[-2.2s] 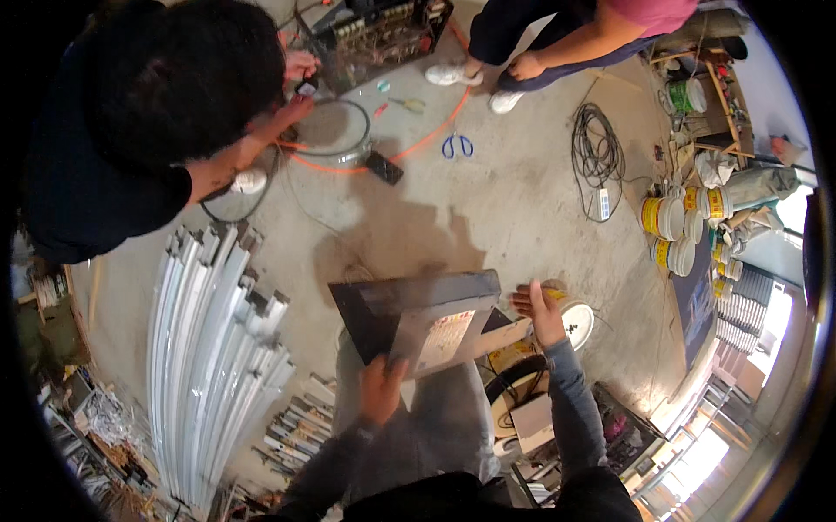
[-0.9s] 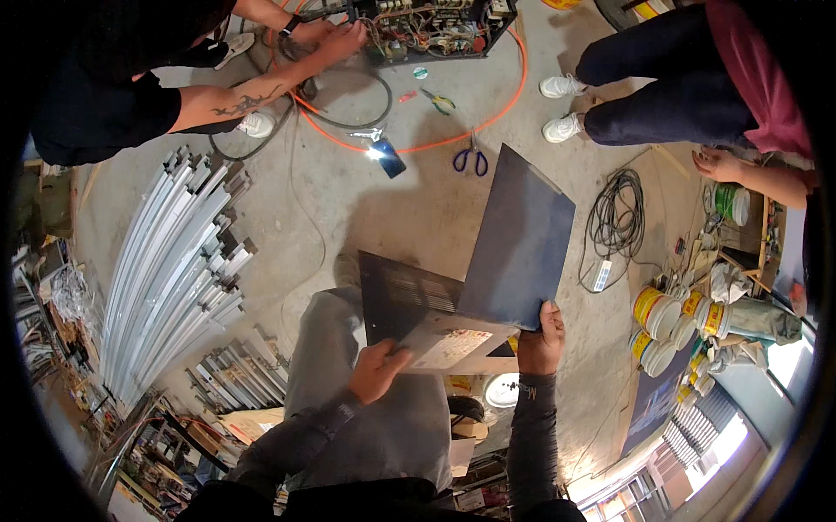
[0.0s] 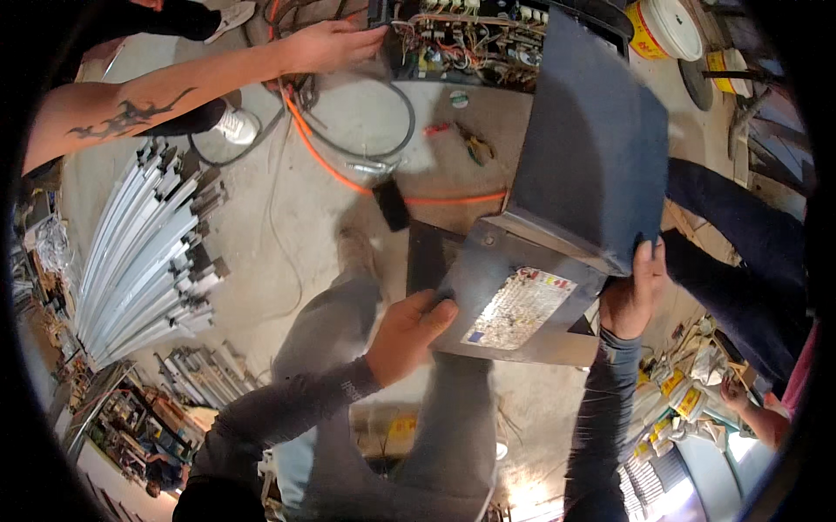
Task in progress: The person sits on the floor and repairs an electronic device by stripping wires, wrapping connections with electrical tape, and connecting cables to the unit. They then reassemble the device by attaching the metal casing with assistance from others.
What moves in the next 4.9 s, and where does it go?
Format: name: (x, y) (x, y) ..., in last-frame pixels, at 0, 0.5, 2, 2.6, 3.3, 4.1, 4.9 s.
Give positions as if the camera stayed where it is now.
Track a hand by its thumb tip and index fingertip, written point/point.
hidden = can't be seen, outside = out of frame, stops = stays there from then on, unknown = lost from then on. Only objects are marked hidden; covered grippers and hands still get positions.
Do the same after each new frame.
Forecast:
blue-gray metal casing cover: (549, 248) (564, 126) (513, 152) (561, 184) (504, 217) (518, 223) (540, 205)
small black module with colored wires: (328, 69) (328, 69) (328, 69) (328, 69) (328, 69) (328, 69) (352, 87)
left hand: (453, 302)/(445, 322) (484, 166)/(502, 185) (446, 133)/(470, 134) (430, 224)/(423, 194) (434, 251)/(452, 232) (417, 222)/(426, 193) (368, 81)/(371, 77)
right hand: (650, 246)/(644, 213) (673, 113)/(665, 96) (612, 72)/(594, 58) (655, 144)/(641, 117) (632, 202)/(622, 179) (638, 215)/(631, 188) (632, 217)/(635, 187)

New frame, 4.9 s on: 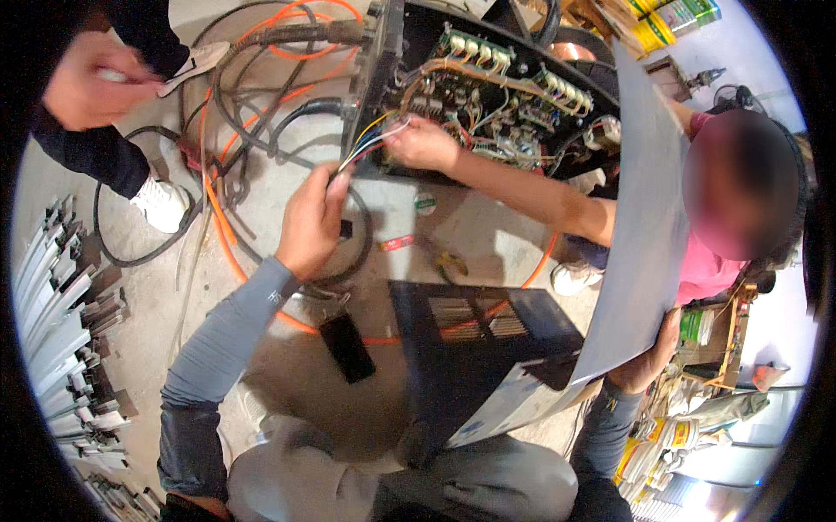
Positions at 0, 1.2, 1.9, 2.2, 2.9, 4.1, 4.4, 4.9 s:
blue-gray metal casing cover: (562, 339) (559, 327) (549, 331) (562, 339) (568, 331) (516, 93) (500, 66) (486, 66)
small black module with colored wires: (345, 172) (401, 53) (392, 51) hidden hidden (323, 60) stops
left hand: (348, 177)/(349, 173) (386, 55)/(402, 38) (383, 28)/(398, 14) (402, 249)/(429, 223) (434, 412)/(448, 395) (406, 177)/(393, 165) (401, 133)/(383, 125) (397, 102)/(374, 86)
right hand: (674, 319)/(665, 289) (673, 319)/(664, 289) (671, 318)/(664, 289) (685, 298)/(672, 273) (699, 269)/(680, 243) outside outside outside

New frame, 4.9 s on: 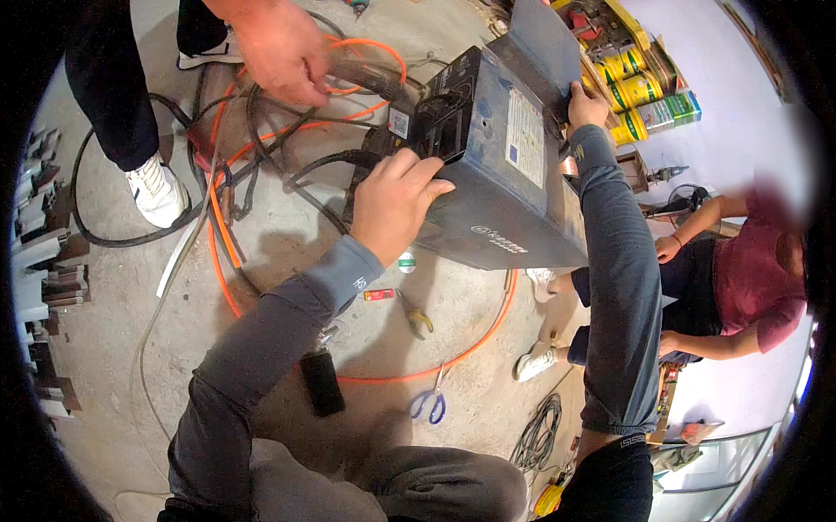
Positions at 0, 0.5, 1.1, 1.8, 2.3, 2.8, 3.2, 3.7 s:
blue-gray metal casing cover: (503, 163) (503, 177) (508, 195) (509, 218) (474, 186) (469, 171) (463, 176) (464, 179)
left hand: (448, 188)/(431, 166) (410, 163)/(389, 141) (371, 137)/(375, 115) (399, 134)/(372, 116) (359, 159)/(339, 141) (325, 149)/(311, 131) (325, 157)/(305, 155) (377, 190)/(353, 174)
right hand: (569, 78)/(573, 85) (595, 124)/(602, 118) (563, 248)/(561, 240) (585, 243)/(581, 236) (491, 258)/(495, 253) (490, 259)/(493, 256) (490, 260)/(493, 257) (498, 266)/(513, 269)

